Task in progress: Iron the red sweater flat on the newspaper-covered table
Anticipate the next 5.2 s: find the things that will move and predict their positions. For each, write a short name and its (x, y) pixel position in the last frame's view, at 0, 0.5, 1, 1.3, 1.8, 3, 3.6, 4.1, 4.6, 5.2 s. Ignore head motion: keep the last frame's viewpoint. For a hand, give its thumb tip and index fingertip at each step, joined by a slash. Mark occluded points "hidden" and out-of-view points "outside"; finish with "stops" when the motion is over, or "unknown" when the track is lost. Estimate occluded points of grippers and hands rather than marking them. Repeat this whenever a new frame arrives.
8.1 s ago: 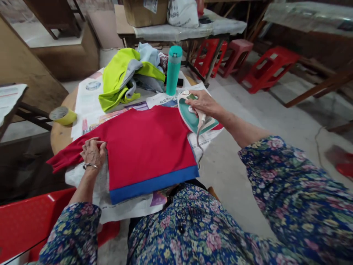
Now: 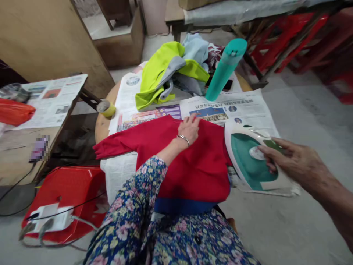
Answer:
green and white iron: (255, 158) (277, 146) (229, 152) (257, 153) (220, 141) (160, 159) (172, 171) (174, 129) (176, 157) (187, 139)
red sweater with blue hem: (185, 160) (186, 154) (181, 156) (180, 156) (172, 161) stops
left hand: (194, 129)/(200, 121) (193, 111)/(196, 107) (146, 123)/(142, 118) (136, 125)/(134, 125) (174, 171)/(177, 153) (135, 132)/(138, 125) (134, 132)/(138, 126) (154, 145)/(150, 133) (148, 144)/(149, 132) (150, 143)/(150, 133)
right hand: (252, 146)/(260, 152) (279, 140)/(284, 144) (229, 144)/(232, 147) (258, 143)/(262, 146) (216, 135)/(215, 132) (154, 161)/(150, 158) (165, 173)/(157, 165) (167, 119)/(168, 122) (167, 148)/(169, 149) (180, 130)/(178, 130)

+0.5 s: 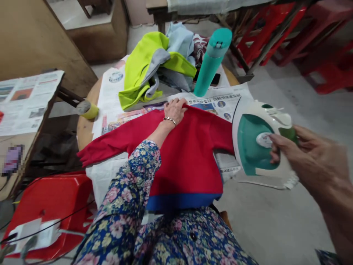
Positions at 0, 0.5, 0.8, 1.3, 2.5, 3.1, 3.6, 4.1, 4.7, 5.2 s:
green and white iron: (264, 144) (219, 152) (246, 150) (209, 142) (149, 164) (162, 177) (163, 130) (166, 160) (177, 140) (183, 145)
red sweater with blue hem: (178, 155) (172, 157) (171, 157) (163, 164) stops
left hand: (183, 109)/(185, 105) (135, 124)/(130, 119) (124, 127)/(122, 127) (167, 172)/(169, 154) (123, 135)/(127, 127) (122, 135)/(127, 128) (145, 147)/(140, 134) (138, 146)/(139, 134) stops
right hand: (266, 138)/(270, 141) (218, 144)/(221, 146) (246, 140)/(250, 143) (205, 136)/(204, 132) (143, 167)/(139, 163) (154, 180)/(146, 171) (155, 121)/(156, 123) (156, 152)/(159, 152) (169, 132)/(168, 131) (176, 137)/(175, 135)

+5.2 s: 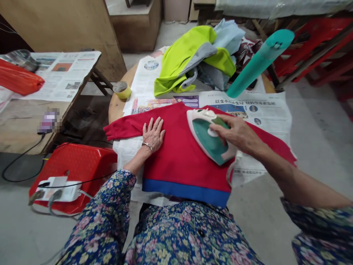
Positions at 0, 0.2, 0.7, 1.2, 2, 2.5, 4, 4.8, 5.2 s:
green and white iron: (211, 135) (210, 136) (210, 130) (200, 177) (245, 145) (296, 147) (205, 106) (191, 127) (176, 126)
left hand: (161, 130)/(162, 121) (161, 130)/(162, 120) (160, 128)/(163, 119) (161, 125)/(161, 118) (161, 124)/(160, 116) (159, 125)/(160, 117) (160, 128)/(162, 120) (149, 127)/(150, 119) (148, 126)/(150, 119)
right hand: (207, 126)/(203, 125) (206, 130)/(201, 124) (206, 121)/(207, 125) (203, 188)/(189, 170) (244, 135)/(244, 138) (292, 134)/(294, 137) (197, 92)/(200, 95) (179, 118)/(185, 112) (163, 115)/(166, 106)

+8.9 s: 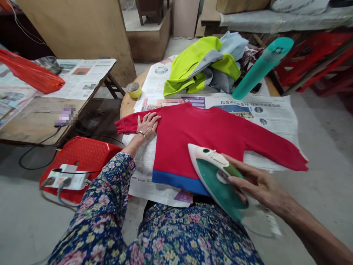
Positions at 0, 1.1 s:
green and white iron: (222, 180) (244, 191)
right hand: (222, 177)/(211, 157) (252, 185)/(241, 167)

